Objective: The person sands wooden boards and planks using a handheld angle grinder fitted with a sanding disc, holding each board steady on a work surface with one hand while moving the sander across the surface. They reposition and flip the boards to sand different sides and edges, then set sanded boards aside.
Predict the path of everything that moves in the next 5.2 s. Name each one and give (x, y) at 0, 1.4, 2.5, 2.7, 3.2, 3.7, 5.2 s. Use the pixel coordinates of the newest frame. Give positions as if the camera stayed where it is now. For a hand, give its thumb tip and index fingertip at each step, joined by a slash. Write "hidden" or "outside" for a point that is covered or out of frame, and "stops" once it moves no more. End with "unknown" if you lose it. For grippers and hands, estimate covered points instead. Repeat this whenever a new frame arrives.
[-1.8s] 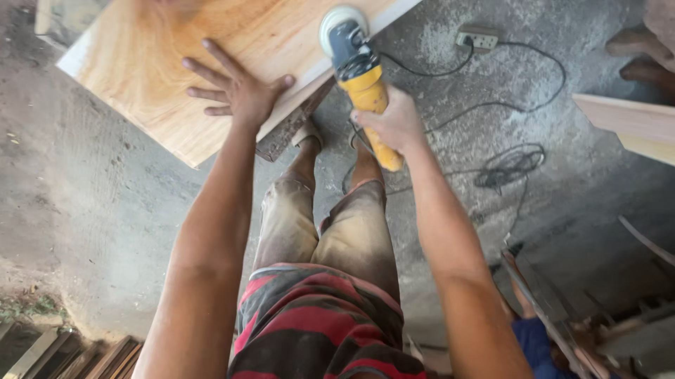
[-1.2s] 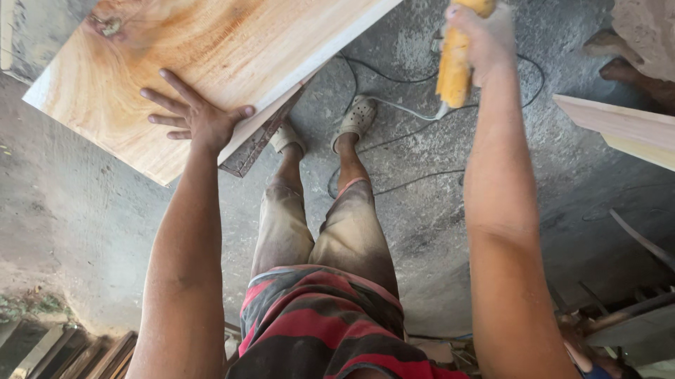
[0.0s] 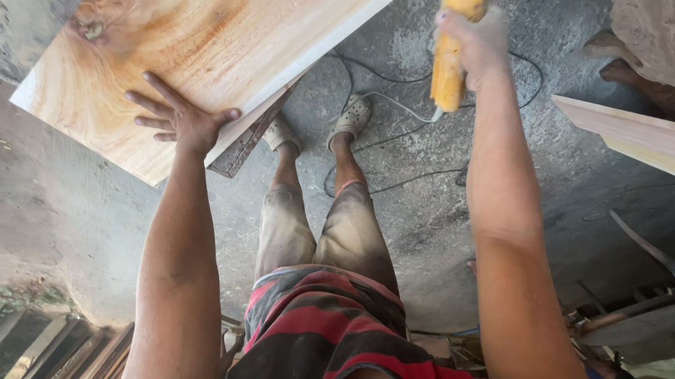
yellow and black angle grinder: (456, 37) (384, 30) (317, 21) outside (276, 25) outside outside
pale wooden board with a dark knot: (200, 58) (214, 49) (228, 40) (229, 41) (237, 36) (235, 26) (232, 14)
left hand: (240, 118)/(144, 76) (243, 108)/(146, 69) (248, 111)/(154, 72) (250, 111)/(156, 72) (251, 111)/(158, 73) (257, 105)/(168, 66) (293, 58)/(203, 28)
right hand: (438, 17)/(453, 6) (366, 53)/(376, 46) (302, 41)/(315, 31) outside (270, 55)/(278, 38) outside outside

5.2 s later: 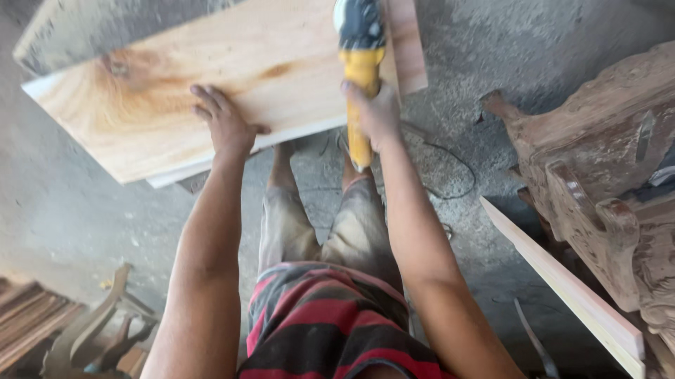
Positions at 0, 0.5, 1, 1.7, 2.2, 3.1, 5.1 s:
yellow and black angle grinder: (362, 68) (375, 125) (378, 120) (376, 124) (369, 123) (359, 147) (308, 127)
pale wooden board with a dark knot: (232, 84) (228, 90) (232, 92) (235, 98) (213, 115) (240, 104) (237, 85)
left hand: (272, 128)/(205, 87) (270, 130)/(203, 87) (271, 129)/(201, 85) (270, 128)/(201, 84) (274, 123)/(206, 79) (165, 154)/(102, 152) (159, 114)/(150, 90)
right hand: (342, 81)/(350, 76) (357, 135)/(362, 130) (360, 126)/(365, 121) (356, 140)/(360, 135) (364, 106)/(367, 106) (342, 166)/(348, 160) (300, 145)/(311, 135)

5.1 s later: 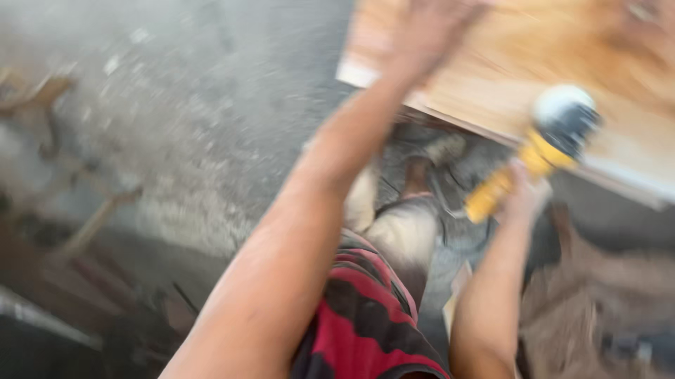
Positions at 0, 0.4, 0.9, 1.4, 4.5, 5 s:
yellow and black angle grinder: (538, 155) (501, 136) (546, 155) (470, 137) (436, 170) (433, 163)
left hand: (466, 26)/outside (388, 66)/(413, 26) (392, 97)/(399, 55) (395, 98)/(392, 64) unknown
right hand: (514, 162)/(524, 160) (484, 153)/(489, 139) (520, 168)/(523, 163) (452, 151)/(459, 144) (419, 175)/(429, 168) (413, 166)/(425, 160)

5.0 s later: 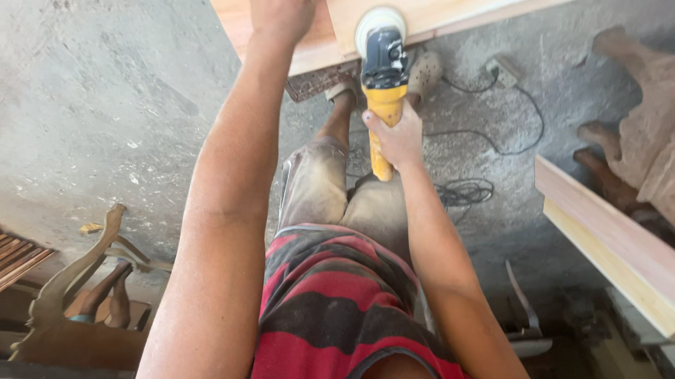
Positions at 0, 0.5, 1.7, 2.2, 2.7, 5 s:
yellow and black angle grinder: (384, 97) (456, 66) (582, 36) (553, 6) outside (384, 108)
pale wooden board with a dark knot: (427, 15) (427, 15) outside outside outside (422, 31)
right hand: (365, 114)/(376, 99) (433, 85)/(438, 77) (558, 54)/(558, 47) (541, 30)/(542, 19) outside (370, 127)/(378, 111)

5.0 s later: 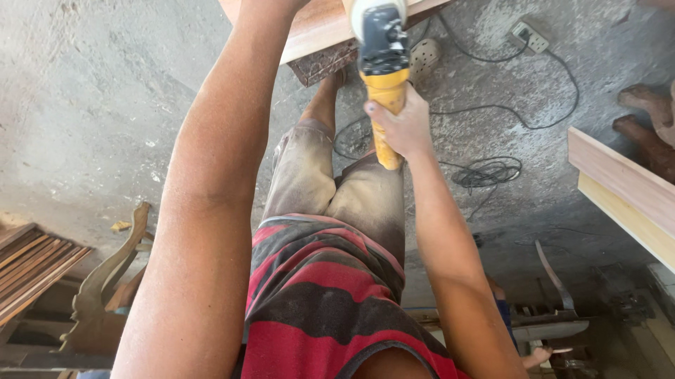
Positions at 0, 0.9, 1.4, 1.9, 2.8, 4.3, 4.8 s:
yellow and black angle grinder: (385, 82) (482, 48) (448, 39) outside outside (414, 33) (429, 29)
pale wooden board with a dark knot: (406, 5) (406, 5) (406, 5) outside outside outside outside
right hand: (371, 104)/(379, 86) (458, 65)/(461, 58) (433, 61)/(438, 46) outside outside (398, 63)/(404, 49) (410, 61)/(417, 48)

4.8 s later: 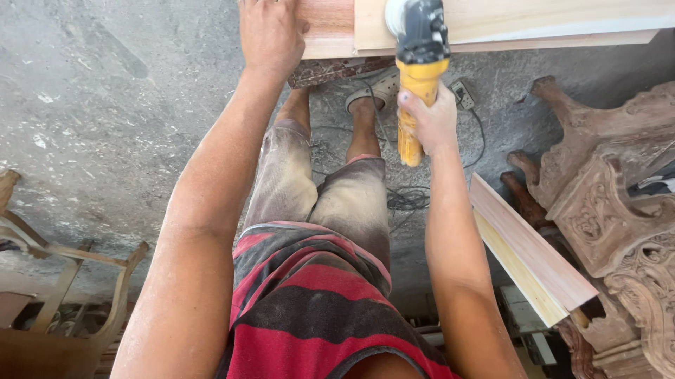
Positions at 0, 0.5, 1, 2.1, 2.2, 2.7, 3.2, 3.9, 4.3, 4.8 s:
yellow and black angle grinder: (421, 74) (413, 82) (415, 100) (547, 156) (539, 156) (476, 151) (305, 65) (442, 64) (311, 62) (451, 77)
pale wooden board with a dark knot: (517, 19) (517, 19) (517, 19) (544, 86) (545, 86) (489, 70) (391, 34) (396, 33) (407, 52) (411, 50)
right hand: (401, 95)/(406, 85) (402, 108)/(410, 94) (403, 117)/(409, 103) (527, 174)/(525, 158) (518, 177)/(516, 159) (454, 175)/(453, 154) (288, 94)/(295, 76) (422, 71)/(420, 70) (299, 77)/(310, 66) (437, 78)/(437, 80)

